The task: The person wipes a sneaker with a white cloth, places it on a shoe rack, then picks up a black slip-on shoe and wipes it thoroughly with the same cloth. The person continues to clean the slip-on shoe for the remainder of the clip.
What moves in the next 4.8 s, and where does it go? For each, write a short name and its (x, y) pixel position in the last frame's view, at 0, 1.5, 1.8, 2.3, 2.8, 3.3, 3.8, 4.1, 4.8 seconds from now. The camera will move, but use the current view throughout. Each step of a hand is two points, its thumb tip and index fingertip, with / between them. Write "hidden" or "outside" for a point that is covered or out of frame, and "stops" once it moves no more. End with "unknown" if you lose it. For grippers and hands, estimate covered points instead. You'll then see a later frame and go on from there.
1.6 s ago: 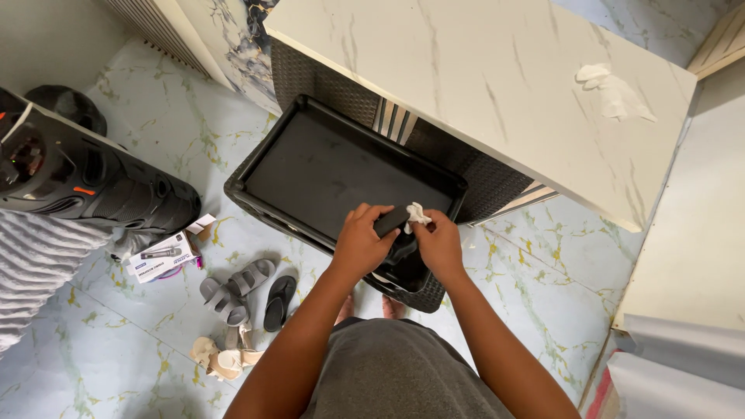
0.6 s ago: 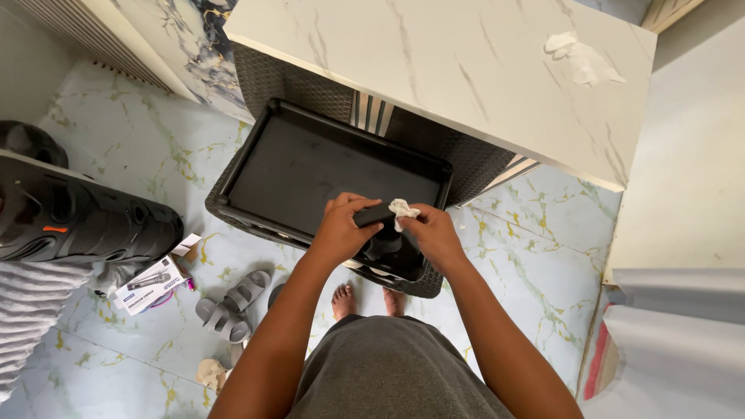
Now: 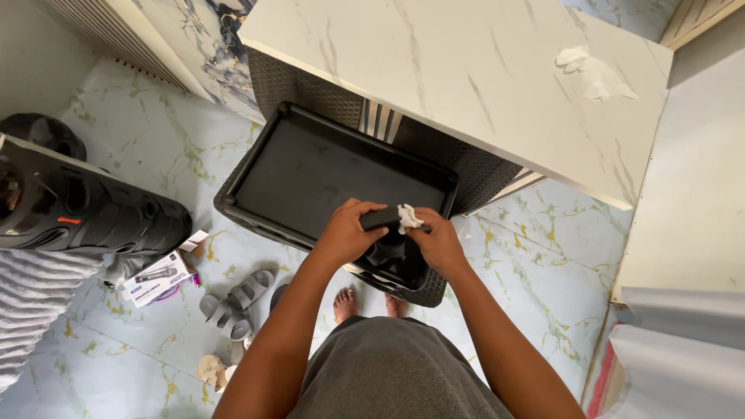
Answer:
black platform slip-on sandal: (383, 232) (388, 222) (387, 222) (386, 225) (386, 227) (386, 224) (387, 225) (388, 225) (363, 234)
small crumpled white cloth: (407, 218) (410, 214) (412, 204) (410, 206) (411, 208) (410, 207) (413, 211) (411, 219) (388, 214)
left hand: (385, 233)/(385, 210) (394, 219)/(388, 199) (392, 219)/(386, 199) (392, 222)/(385, 200) (390, 223)/(385, 202) (391, 221)/(385, 201) (391, 223)/(386, 202) (392, 222)/(384, 202) (366, 231)/(356, 209)
right hand: (407, 228)/(403, 219) (406, 224)/(410, 217) (410, 214)/(413, 207) (406, 218)/(409, 212) (406, 219)/(409, 212) (408, 218)/(412, 211) (404, 219)/(413, 201) (406, 225)/(411, 217) (381, 222)/(385, 213)

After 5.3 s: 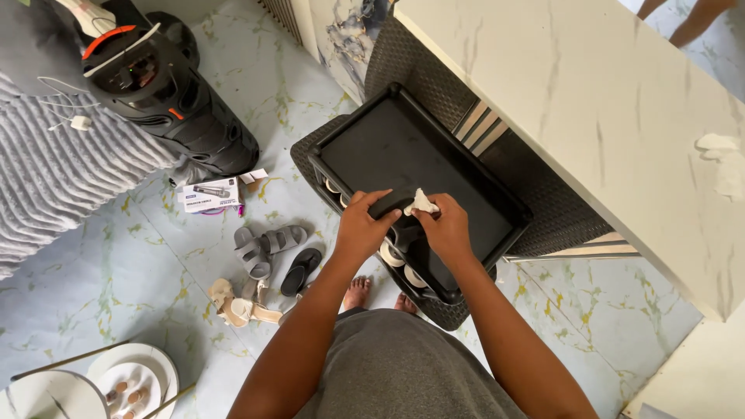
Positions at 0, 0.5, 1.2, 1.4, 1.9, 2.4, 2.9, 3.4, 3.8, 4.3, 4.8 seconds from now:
black platform slip-on sandal: (396, 216) (401, 217) (410, 219) (413, 219) (412, 217) (413, 216) (412, 217) (412, 214) (415, 211) (415, 210) (435, 218)
small crumpled white cloth: (421, 204) (427, 199) (433, 204) (437, 207) (435, 206) (439, 203) (439, 206) (443, 210) (442, 198) (433, 204) (446, 217)
left hand: (398, 212)/(390, 192) (406, 214)/(397, 195) (413, 213)/(407, 192) (416, 212)/(410, 190) (416, 210)/(410, 189) (417, 212)/(412, 191) (415, 214)/(411, 192) (419, 207)/(415, 185) (424, 204)/(418, 187) (423, 204)/(418, 187) (444, 213)/(438, 193)
right hand: (415, 210)/(422, 204) (420, 205)/(427, 199) (425, 212)/(434, 207) (427, 213)/(435, 210) (425, 211)/(434, 211) (428, 208)/(435, 206) (431, 209)/(436, 206) (433, 212)/(438, 215) (438, 204)/(433, 212) (428, 212)/(435, 210) (448, 218)/(453, 223)

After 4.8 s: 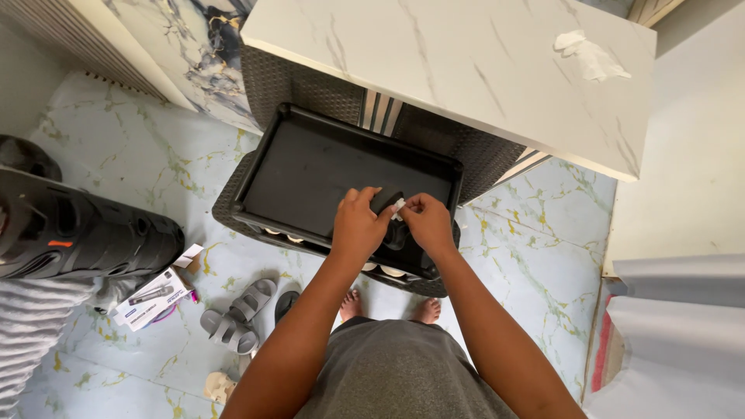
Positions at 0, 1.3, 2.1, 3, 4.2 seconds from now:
black platform slip-on sandal: (390, 216) (408, 209) (409, 206) (409, 214) (413, 215)
small crumpled white cloth: (398, 207) (415, 201) (417, 192) (421, 184) (426, 193)
left hand: (396, 209)/(380, 193) (436, 207)/(398, 185) (433, 202)/(396, 184) (421, 201)/(403, 188) (425, 205)/(407, 191)
right hand: (400, 208)/(406, 209) (417, 206)/(418, 208) (415, 196)/(417, 197) (428, 190)/(422, 191) (430, 197)/(423, 199)

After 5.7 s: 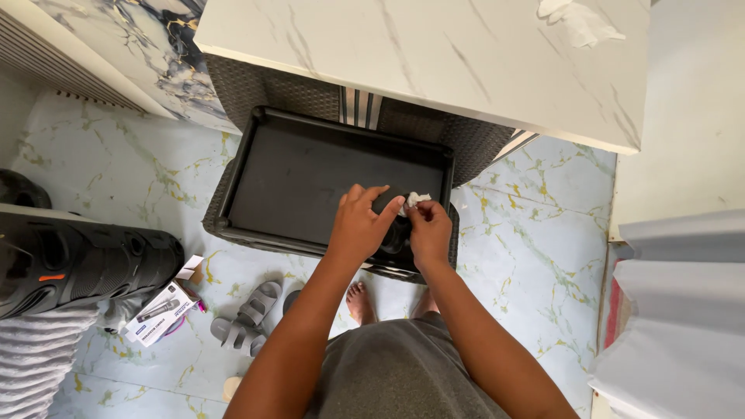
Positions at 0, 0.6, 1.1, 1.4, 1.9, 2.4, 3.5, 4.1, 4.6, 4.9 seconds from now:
black platform slip-on sandal: (391, 219) (390, 220) (398, 218) (399, 217) (405, 215) (400, 217) (381, 205) (390, 229) (388, 239) (387, 249)
small crumpled white cloth: (414, 201) (409, 198) (419, 196) (417, 196) (418, 195) (414, 195) (414, 187) (429, 212) (407, 238) (395, 227)
left hand: (402, 202)/(386, 189) (400, 200)/(381, 188) (412, 199)/(392, 187) (410, 198)/(391, 187) (412, 196)/(392, 186) (407, 197)/(386, 189) (350, 204)/(381, 193) (359, 218)/(395, 212) (366, 217)/(392, 217) (372, 221)/(394, 232)
right hand: (409, 205)/(412, 206) (402, 202)/(402, 206) (412, 203)/(414, 206) (413, 200)/(417, 205) (414, 199)/(416, 205) (413, 197)/(415, 201) (417, 193)/(406, 198) (430, 221)/(428, 225) (412, 249)/(412, 246) (396, 237)/(395, 234)

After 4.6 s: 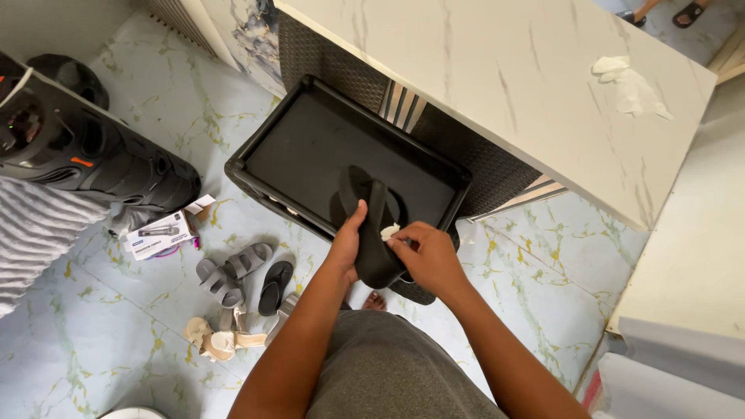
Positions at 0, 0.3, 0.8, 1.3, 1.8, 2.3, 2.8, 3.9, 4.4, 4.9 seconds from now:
black platform slip-on sandal: (374, 230) (372, 241) (363, 229) (365, 206) (354, 208) (351, 217) (343, 214) (349, 219) (358, 217) (355, 211)
small crumpled white cloth: (390, 233) (384, 221) (380, 208) (390, 183) (381, 190) (377, 198) (370, 200) (373, 208) (378, 196) (368, 201)
left hand: (360, 202)/(385, 212) (365, 211)/(384, 228) (352, 202)/(360, 207) (353, 180)/(365, 180) (355, 192)/(351, 182) (354, 207)/(352, 193) (345, 204)/(345, 192) (346, 205)/(347, 195) (361, 206)/(355, 193) (361, 203)/(344, 185)
right hand: (391, 243)/(393, 242) (381, 229)/(383, 229) (361, 223)/(376, 214) (373, 177)/(383, 195) (380, 198)/(376, 197) (371, 209)/(367, 208) (369, 207)/(364, 208) (371, 208)/(370, 212) (379, 202)/(378, 201) (370, 206)/(375, 203)

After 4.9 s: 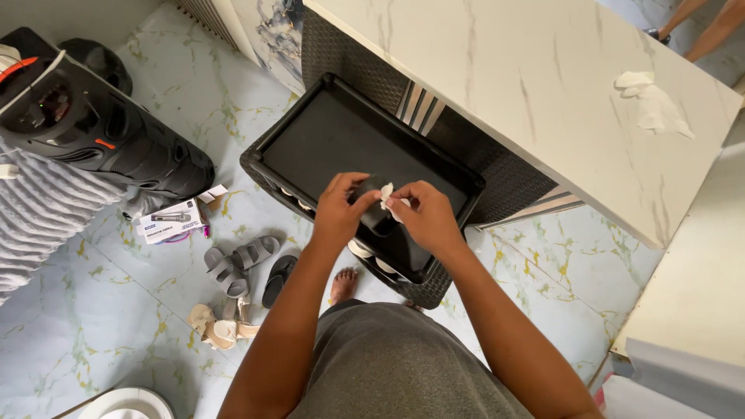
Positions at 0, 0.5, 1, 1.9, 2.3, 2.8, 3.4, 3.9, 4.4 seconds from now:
small crumpled white cloth: (389, 197) (378, 196) (386, 199) (390, 191) (384, 184) (387, 176) (384, 196) (393, 190) (393, 195)
left hand: (381, 198)/(365, 179) (384, 215)/(355, 180) (386, 220)/(358, 185) (392, 221)/(364, 186) (389, 221)/(363, 186) (395, 221)/(368, 184) (389, 216)/(362, 184) stops
right hand: (391, 202)/(395, 200) (381, 199)/(386, 198) (391, 211)/(389, 198) (390, 193)/(391, 191) (384, 184)/(385, 188) (380, 171)/(385, 177) (382, 197)/(387, 199) (391, 190)/(391, 195) (394, 191)/(395, 196)

